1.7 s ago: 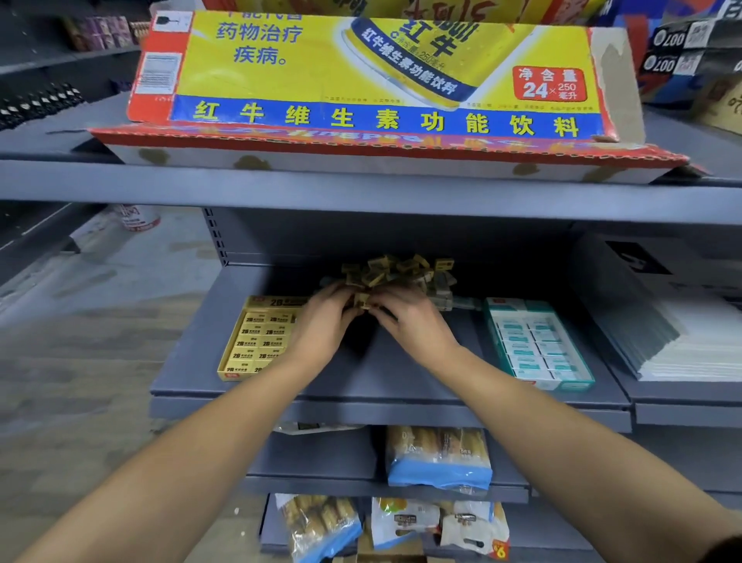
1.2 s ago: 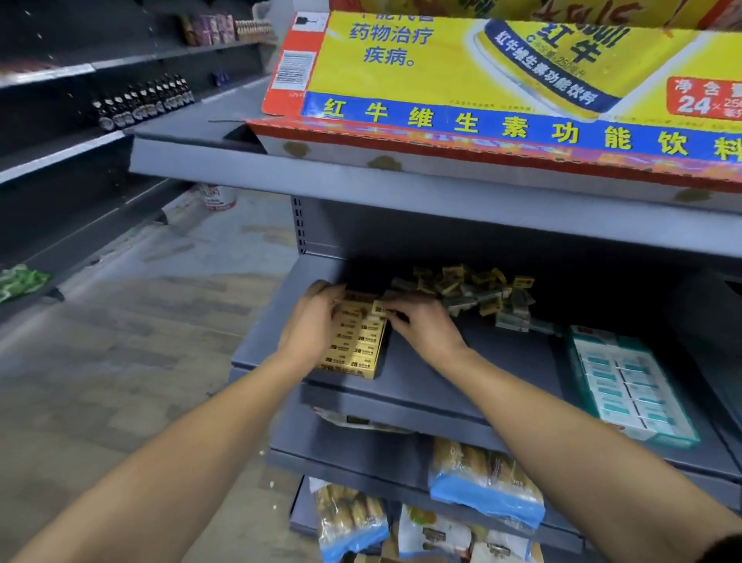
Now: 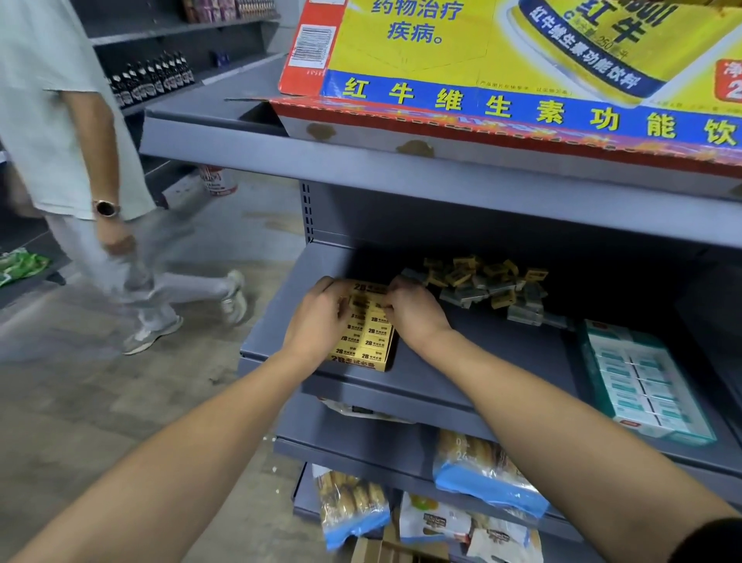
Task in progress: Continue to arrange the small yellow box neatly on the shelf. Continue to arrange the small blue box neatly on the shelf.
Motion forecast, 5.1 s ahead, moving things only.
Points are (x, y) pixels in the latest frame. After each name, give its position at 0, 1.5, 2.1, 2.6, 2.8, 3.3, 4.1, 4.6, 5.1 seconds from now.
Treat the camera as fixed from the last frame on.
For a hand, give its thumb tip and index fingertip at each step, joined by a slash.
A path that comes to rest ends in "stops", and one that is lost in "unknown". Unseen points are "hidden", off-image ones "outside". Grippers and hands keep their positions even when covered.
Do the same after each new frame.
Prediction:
small yellow eraser box: (378, 304) (363, 299) (366, 300) (364, 305) (369, 305) hidden hidden hidden hidden
small blue and white eraser box: hidden hidden hidden hidden hidden hidden hidden (496, 311) (522, 321)
left hand: (341, 301)/(353, 287) (337, 299)/(354, 288) (337, 311)/(361, 291) (343, 312)/(360, 298) (348, 309)/(362, 301) (447, 311)/(454, 293) (454, 303)/(461, 283) (494, 317)/(492, 301) (504, 327)/(509, 305)
right hand: (393, 302)/(391, 305) (376, 310)/(361, 298) (393, 308)/(371, 302) (385, 314)/(368, 308) (389, 306)/(367, 300) (497, 321)/(487, 308) (514, 312)/(504, 290) (512, 324)/(510, 319) (525, 335)/(537, 319)

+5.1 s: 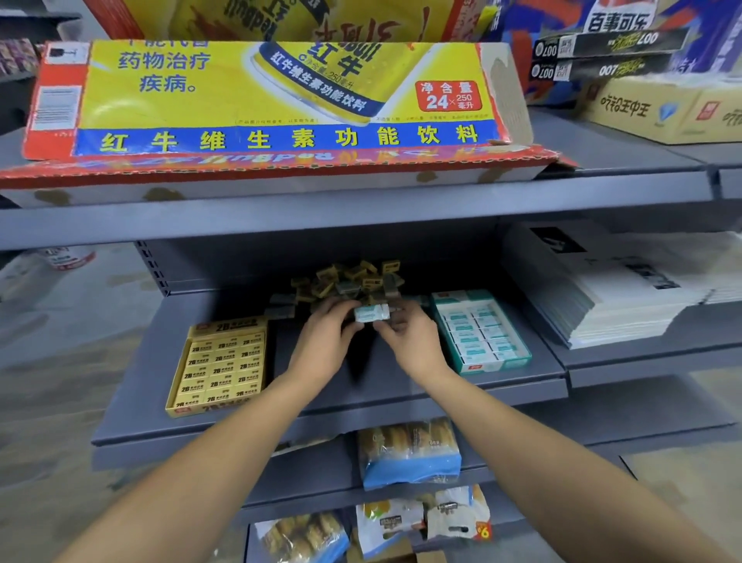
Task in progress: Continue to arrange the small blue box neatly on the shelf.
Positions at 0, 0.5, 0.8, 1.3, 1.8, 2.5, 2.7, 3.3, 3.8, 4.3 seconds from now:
small blue and white eraser box: (372, 312) (407, 318) (435, 324) (485, 321) (494, 350) hidden hidden hidden hidden hidden
small blue and white eraser box: hidden hidden hidden hidden hidden hidden hidden hidden (381, 305) (363, 319)
left hand: (358, 322)/(358, 302) (395, 324)/(393, 295) (418, 328)/(419, 308) (434, 320)/(440, 303) (430, 326)/(440, 311) (403, 333)/(412, 318) (374, 326)/(378, 311) (350, 306)/(354, 294) (350, 312)/(353, 297) (350, 326)/(352, 307)
right hand: (378, 323)/(384, 307) (420, 308)/(419, 295) (435, 334)/(437, 322) (492, 322)/(485, 315) (483, 352)/(474, 349) (444, 327)/(443, 331) (413, 319)/(410, 315) (388, 295)/(387, 284) (397, 305)/(389, 290) (370, 327)/(365, 310)

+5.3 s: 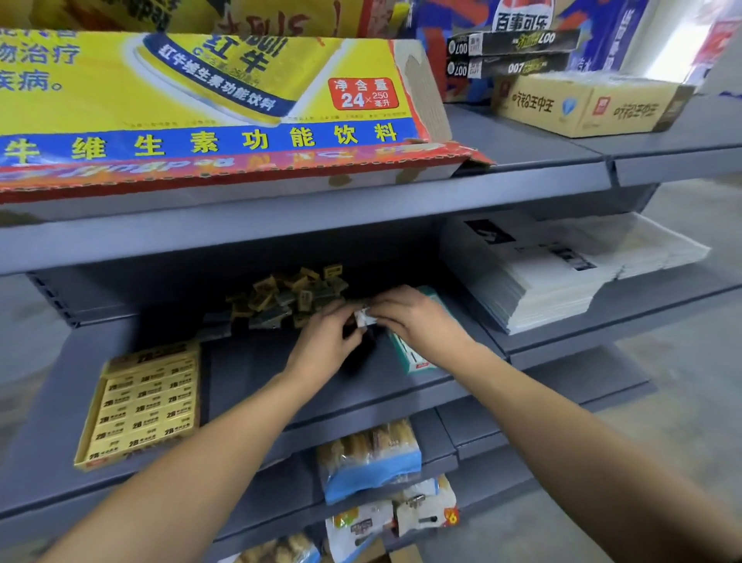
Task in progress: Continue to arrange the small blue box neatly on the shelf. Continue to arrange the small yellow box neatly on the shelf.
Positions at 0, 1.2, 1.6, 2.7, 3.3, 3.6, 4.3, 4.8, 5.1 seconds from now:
small blue and white eraser box: (365, 317) (400, 326) hidden hidden hidden hidden hidden hidden hidden
small blue and white eraser box: hidden hidden (323, 313) (304, 340) (321, 330) (358, 323) (418, 334) (417, 338) hidden
left hand: (363, 328)/(366, 304) (365, 332)/(368, 310) (290, 334)/(289, 313) (287, 339)/(294, 322) (310, 340)/(310, 320) (358, 330)/(357, 308) (384, 318)/(385, 307) (374, 328)/(376, 316) (316, 338)/(318, 323)
right hand: (377, 318)/(372, 314) (395, 326)/(382, 311) (335, 317)/(329, 309) (310, 336)/(306, 323) (322, 332)/(318, 317) (367, 327)/(362, 321) (420, 335)/(414, 329) (404, 335)/(409, 346) (346, 335)/(347, 337)

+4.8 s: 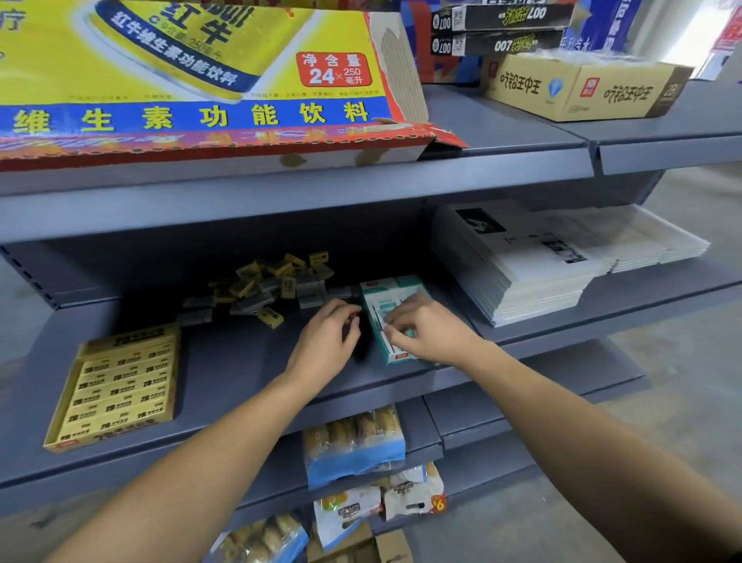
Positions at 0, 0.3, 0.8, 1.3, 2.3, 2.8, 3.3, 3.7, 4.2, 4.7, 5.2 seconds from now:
small yellow eraser box: (270, 317) (270, 317) (266, 318) (267, 310) (269, 320) (202, 332) (76, 401) (65, 430) stops
left hand: (356, 317)/(359, 305) (296, 326)/(300, 311) (217, 330)/(222, 312) (244, 326)/(242, 306) (264, 331)/(259, 307) (199, 346)/(193, 326) (20, 405)/(30, 383) (5, 425)/(21, 402) (92, 393)/(97, 373) (223, 343)/(227, 324) (225, 326)/(228, 309)
right hand: (387, 326)/(392, 336) (328, 323)/(329, 325) (260, 317)/(273, 315) (269, 318)/(268, 283) (271, 322)/(279, 313) (218, 336)/(211, 324) (93, 401)/(90, 394) (77, 427)/(74, 425) (129, 387)/(116, 374) (256, 336)/(248, 327) (279, 311)/(263, 297)

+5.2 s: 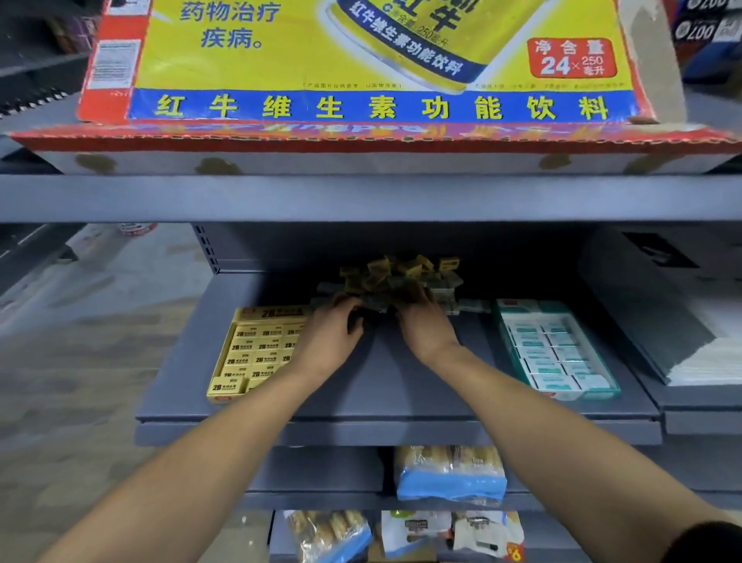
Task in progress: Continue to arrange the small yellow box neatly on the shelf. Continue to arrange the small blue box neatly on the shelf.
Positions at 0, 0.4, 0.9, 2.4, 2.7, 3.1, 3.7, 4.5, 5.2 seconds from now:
small blue and white eraser box: (376, 303) (385, 314) (393, 333) (602, 370) (605, 379) hidden hidden hidden hidden
small blue and white eraser box: hidden hidden (379, 307) (379, 307) (379, 307) (379, 307) (373, 306) (397, 323) (429, 309)
left hand: (359, 318)/(363, 303) (363, 325)/(366, 306) (375, 337)/(382, 313) (549, 340)/(539, 314) (545, 342)/(537, 319) (473, 342)/(474, 324) (333, 327)/(345, 309) (381, 333)/(385, 313) (414, 319)/(417, 297)
right hand: (404, 313)/(390, 295) (401, 320)/(392, 303) (395, 340)/(396, 323) (600, 368)/(581, 358) (598, 372)/(576, 365) (505, 345)/(494, 325) (368, 319)/(368, 305) (401, 331)/(394, 306) (440, 316)/(432, 296)

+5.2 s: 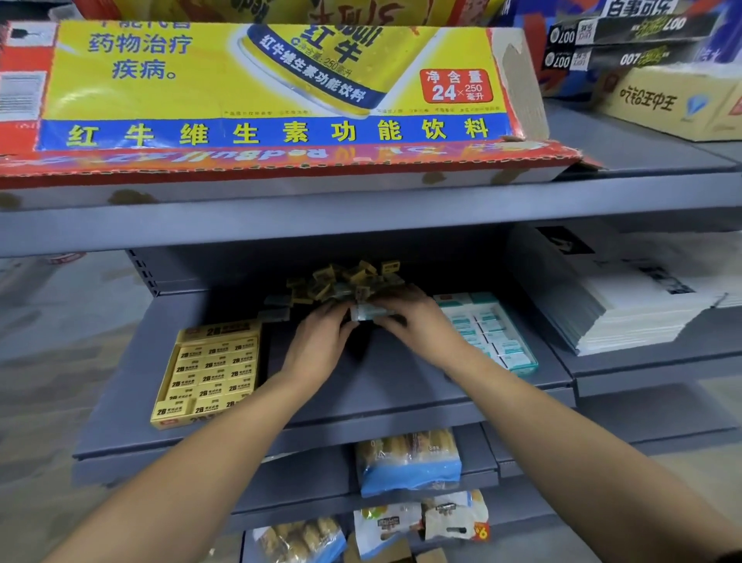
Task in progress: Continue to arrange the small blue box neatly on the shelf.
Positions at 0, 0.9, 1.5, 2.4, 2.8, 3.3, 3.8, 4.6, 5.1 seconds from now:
small blue and white eraser box: (368, 311) (485, 333) hidden hidden hidden hidden hidden hidden hidden
small yellow eraser box: hidden hidden hidden (363, 295) (355, 316) (352, 305) (349, 315) (207, 381) (224, 395)
left hand: (354, 322)/(356, 301) (429, 328)/(442, 312) (383, 325)/(390, 309) (336, 309)/(337, 294) (350, 326)/(350, 307) (345, 315)/(347, 294) (340, 323)/(342, 302) (141, 363)/(148, 351) (123, 378)/(129, 366)
right hand: (378, 316)/(369, 298) (479, 340)/(469, 334) (430, 318)/(416, 312) (375, 297)/(367, 287) (364, 324)/(360, 305) (361, 310)/(360, 295) (357, 325)/(352, 305) (216, 385)/(211, 377) (209, 404)/(204, 397)

